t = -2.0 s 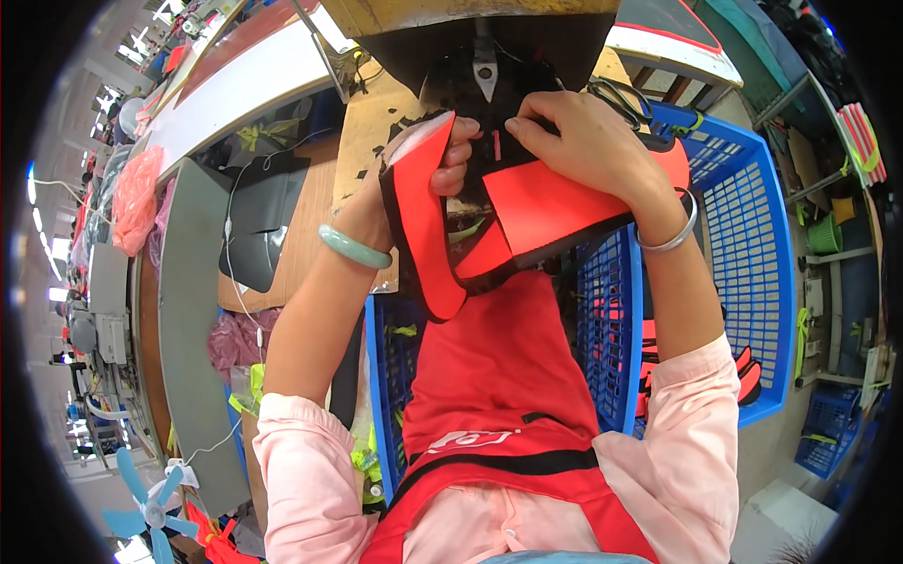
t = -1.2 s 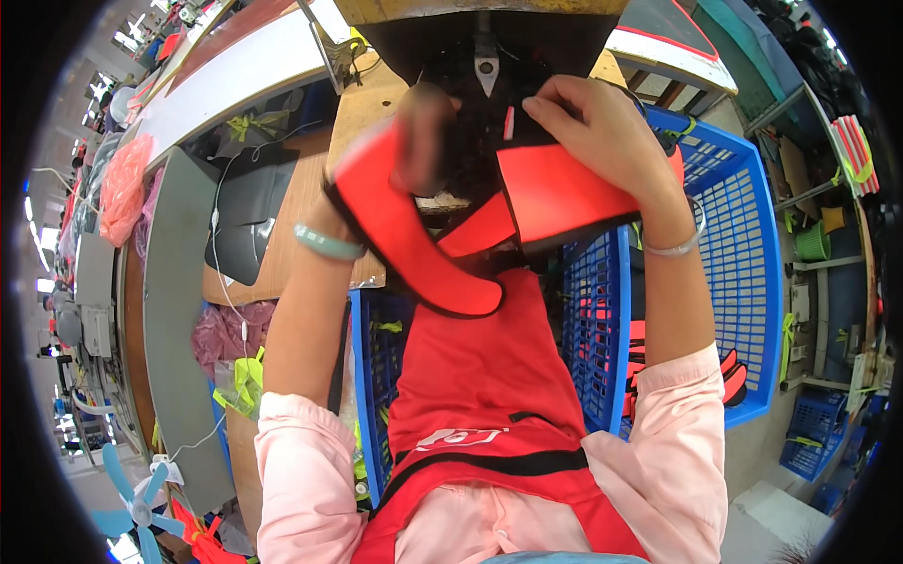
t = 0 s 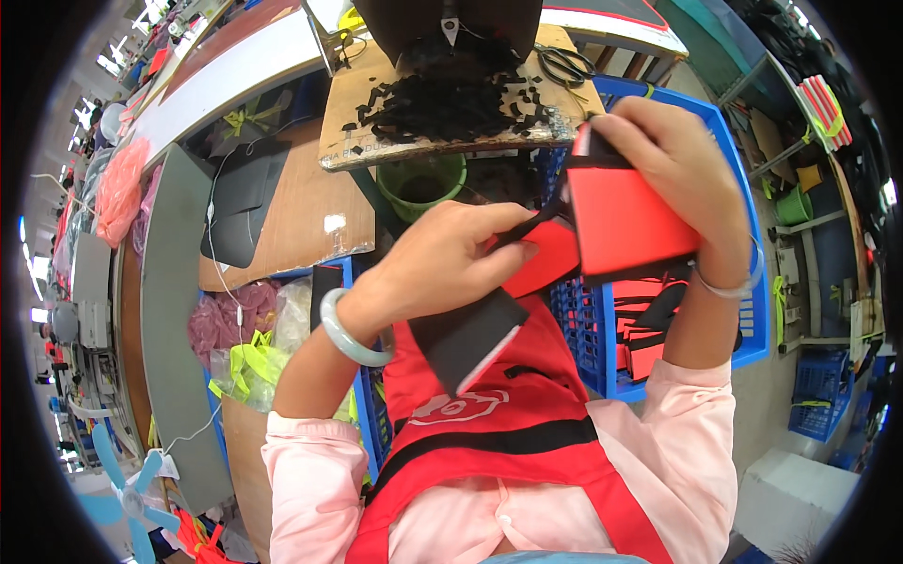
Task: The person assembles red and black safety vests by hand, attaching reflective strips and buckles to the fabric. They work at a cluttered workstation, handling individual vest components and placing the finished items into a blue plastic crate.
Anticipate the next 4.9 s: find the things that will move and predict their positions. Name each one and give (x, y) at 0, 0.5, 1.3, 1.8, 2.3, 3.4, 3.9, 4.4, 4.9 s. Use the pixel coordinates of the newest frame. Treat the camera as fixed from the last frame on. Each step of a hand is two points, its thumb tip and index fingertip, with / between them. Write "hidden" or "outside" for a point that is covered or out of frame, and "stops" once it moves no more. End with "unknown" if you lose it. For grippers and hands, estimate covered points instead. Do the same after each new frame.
red and black fabric panel: (628, 219) (570, 329) (513, 281) (557, 116) (515, 66) (693, 348) (696, 351) (689, 348) (698, 335)
red and black fabric panel: (571, 162) (496, 248) (411, 263) (420, 146) (394, 98) (316, 206) (340, 195) (344, 196) (421, 153)
red and black fabric panel: (543, 257) hidden hidden hidden hidden (379, 234) (397, 230) (398, 228) hidden
red and black fabric panel: (468, 338) (427, 303) (337, 299) (361, 184) (355, 116) (378, 303) (379, 279) (380, 278) (362, 188)
left hand: (525, 252)/(529, 220) (485, 223)/(492, 198) (417, 234)/(414, 226) (423, 112)/(405, 128) (424, 63)/(412, 76) (312, 158)/(315, 166) (340, 147)/(336, 161) (343, 149)/(344, 156) (432, 111)/(412, 121)
right hand: (598, 125)/(604, 128) (540, 262)/(541, 210) (498, 209)/(496, 196) (511, 87)/(535, 100) (492, 50)/(509, 64) (654, 323)/(664, 330) (646, 324)/(652, 332) (666, 316)/(665, 333) (683, 214)/(682, 223)

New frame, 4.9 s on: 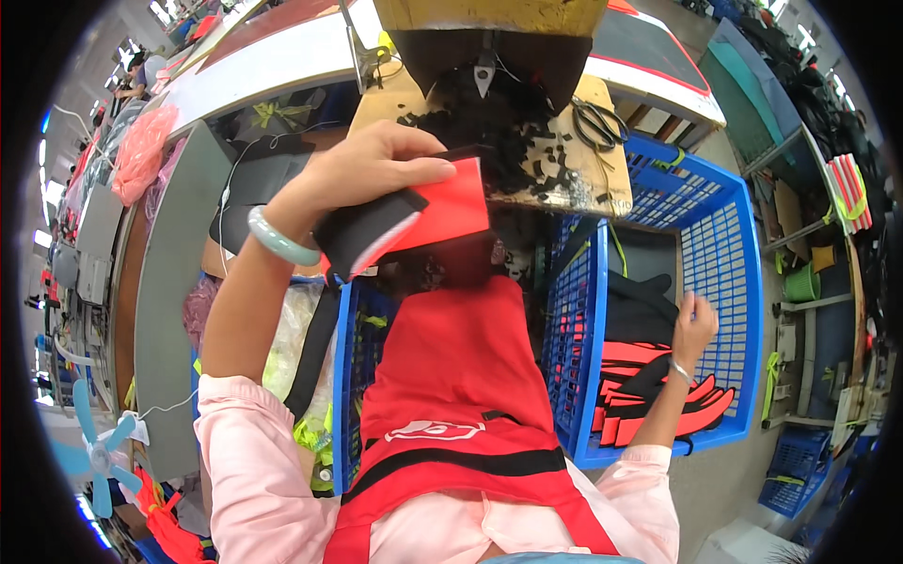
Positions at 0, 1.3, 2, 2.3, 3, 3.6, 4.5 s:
red and black fabric panel: (430, 211) (423, 147) (390, 201) (323, 252) (397, 406) (521, 274) (541, 164)
red and black fabric panel: hidden hidden hidden hidden (305, 430) (379, 312) (432, 210)
red and black fabric panel: (367, 237) (379, 147) (324, 211) (247, 294) (222, 434) (327, 309) (393, 161)
left hand: (448, 171)/(427, 175) (460, 112)/(454, 112) (400, 158)/(405, 153) (310, 207)/(324, 209) (274, 418)/(286, 388) (392, 218)/(413, 263) (467, 108)/(462, 125)
right hand: (685, 296)/(683, 303) (500, 102)/(496, 110) (462, 245)/(470, 192) (436, 295)/(442, 284) (414, 439)/(368, 343) (492, 253)/(508, 229) (506, 139)/(530, 124)

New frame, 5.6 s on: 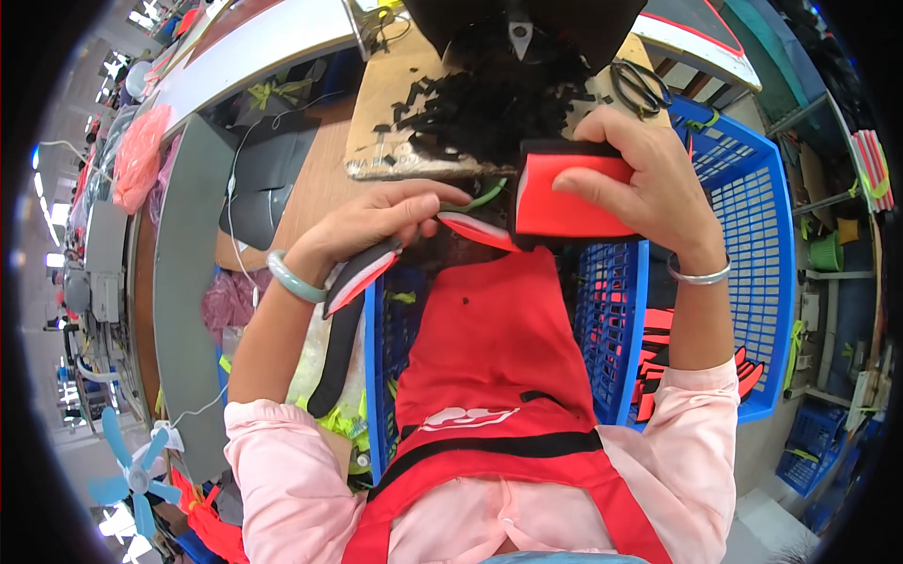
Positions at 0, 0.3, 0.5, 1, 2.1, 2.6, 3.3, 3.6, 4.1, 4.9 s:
red and black fabric panel: (586, 195) (607, 281) (582, 333) (590, 408) (575, 279) (606, 125) (593, 73) (701, 226) (713, 402) (727, 393)
red and black fabric panel: (477, 230) (530, 333) (536, 351) (430, 367) (412, 243) (465, 125) (467, 96) (404, 138) (336, 197) (460, 159)
red and black fabric panel: (360, 275) (398, 291) (472, 397) (324, 444) (305, 327) (393, 178) (392, 133) (337, 203) (299, 257) (398, 213)
left hand: (439, 184)/(461, 205) (418, 185)/(454, 186) (518, 323)/(497, 237) (408, 374)/(416, 345) (401, 181)/(390, 171) (473, 85)/(449, 86) (448, 48)/(438, 47) (390, 98)/(380, 97) (330, 151)/(321, 159) (469, 118)/(442, 114)
right hand: (560, 181)/(587, 141) (586, 230)/(621, 179) (569, 241)/(614, 199) (564, 303)/(572, 234) (559, 182)/(570, 195) (565, 84)/(582, 106) (570, 42)/(579, 56) (659, 185)/(678, 196) (662, 389)/(673, 393) (677, 245)/(676, 241)

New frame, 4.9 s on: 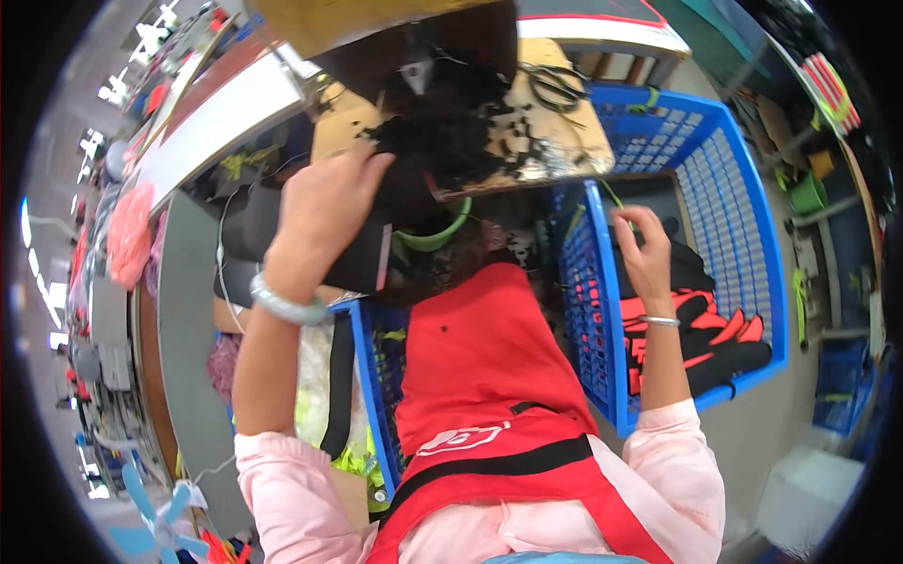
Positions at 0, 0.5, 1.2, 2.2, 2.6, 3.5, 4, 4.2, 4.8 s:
red and black fabric panel: (388, 195) (369, 166) (387, 154) (385, 147) (387, 157) (336, 262) (283, 409) (300, 403) (481, 361)
red and black fabric panel: (346, 251) (359, 228) (356, 217) (348, 201) (343, 218) (284, 333) (261, 445) (267, 427) (473, 376)
left hand: (386, 158)/(367, 161) (398, 134)/(375, 141) (399, 125)/(379, 133) (393, 112)/(380, 119) (380, 123)/(366, 134) (309, 220)/(306, 240) (206, 376)/(255, 390) (234, 357)/(262, 365) (351, 408)/(336, 408)
right hand: (623, 222)/(622, 219) (446, 123)/(444, 119) (440, 112)/(442, 116) (441, 100)/(436, 105) (487, 112)/(487, 104) (424, 268)/(419, 240) (347, 420)/(340, 380) (348, 410)/(348, 379) (500, 363)/(491, 340)

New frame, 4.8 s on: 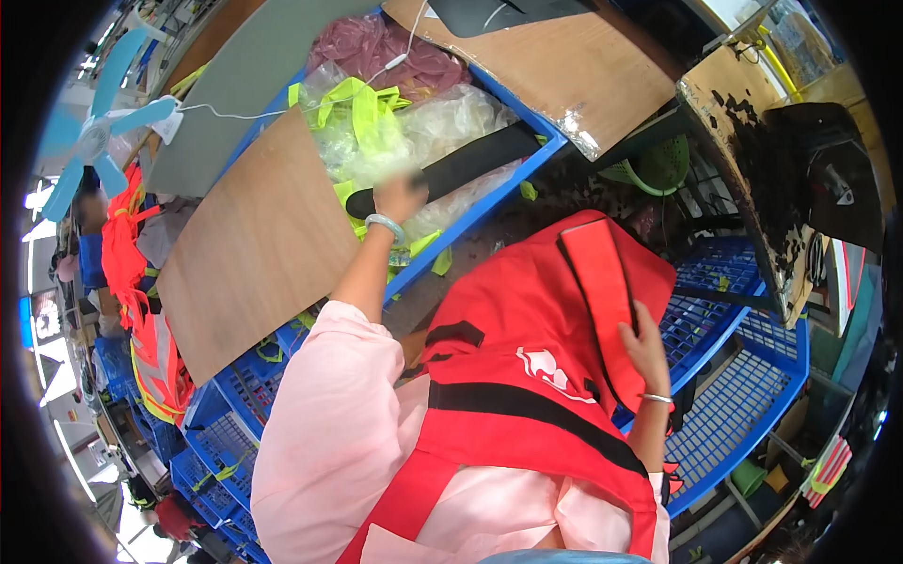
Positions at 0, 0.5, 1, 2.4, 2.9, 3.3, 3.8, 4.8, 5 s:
red and black fabric panel: (649, 482) (649, 482) (649, 482) (649, 482) (649, 482) (646, 477) (637, 463) (642, 445) (642, 445)
red and black fabric panel: (607, 303) (594, 295) (662, 161) (644, 487) (680, 456) (694, 435) (640, 406) (661, 387) (660, 386)
red and black fabric panel: (586, 303) (573, 293) (620, 121) hidden hidden hidden hidden hidden hidden
black fabric panel with red underside: (451, 166) (456, 143) (530, 97) (638, 458) (700, 446) (688, 464) hidden hidden hidden
stack of red and black fabric panels: (674, 451) (674, 451) (674, 451) (674, 451) (674, 451) (674, 451) (656, 431) (651, 409) (642, 404)
left hand: (425, 191)/(408, 174) (411, 208)/(399, 201) (534, 229)/(544, 201) (619, 366)/(628, 360) (699, 422)/(712, 406) (697, 438)/(698, 424) (646, 407)/(650, 394) (676, 365)/(676, 364) (685, 331)/(684, 319)
right hand: (621, 323)/(629, 300) (604, 320)/(615, 305) (665, 211)/(667, 183) (671, 507)/(668, 499) (685, 467)/(680, 463) (661, 475)/(657, 482) (652, 454)/(649, 467) (676, 384)/(673, 385) (673, 386)/(668, 387)

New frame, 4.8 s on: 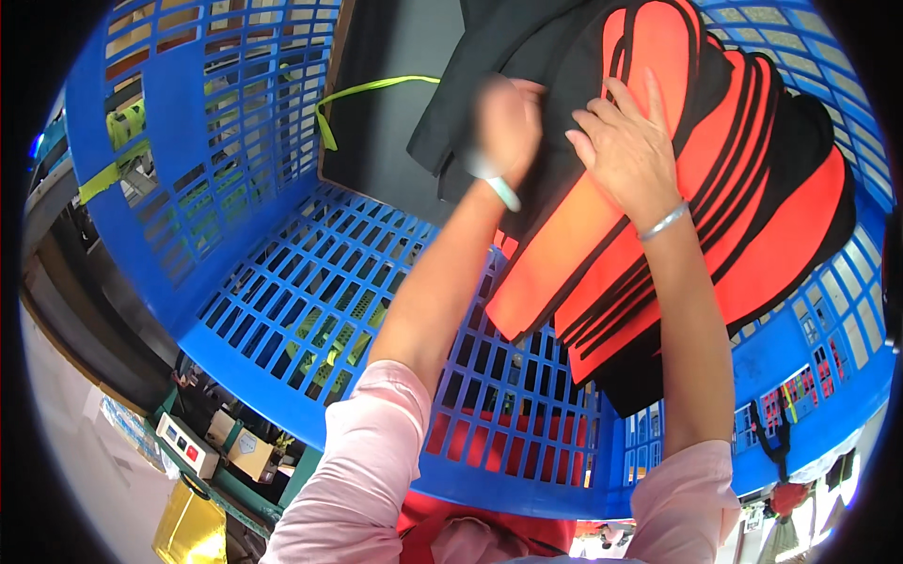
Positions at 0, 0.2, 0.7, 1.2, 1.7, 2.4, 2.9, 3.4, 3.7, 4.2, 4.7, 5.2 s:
stack of red and black fabric panels: (663, 183) (657, 186) (661, 188) (669, 194) (678, 233) (665, 218) (639, 201) (629, 202) (654, 231) stops
neon yellow fabric tie strip: (370, 86) (370, 86) (377, 87) (426, 45) (574, 80) (648, 280) (632, 253) (635, 253) (690, 266) (662, 298) (673, 290) (668, 281)
left hand: (531, 100)/(529, 90) (452, 86)/(436, 91) (442, 72)/(446, 84) (481, 73)/(505, 85) (609, 177)/(607, 180) (650, 283)/(683, 278) (624, 249)/(667, 242) (632, 249)/(667, 240) (654, 251)/(669, 237) (686, 339)/(710, 306) (695, 294)/(673, 286) (671, 252)/(624, 285)
right hand: (572, 130)/(582, 115) (581, 134)/(594, 134) (574, 134)/(587, 132) (577, 134)/(585, 120) (724, 319)/(750, 308) (677, 305)/(704, 295) (692, 286)/(709, 288) (720, 294)/(715, 279) (716, 336)/(723, 322) (632, 345)/(635, 341) (712, 311)/(719, 293) (682, 426)/(674, 431)

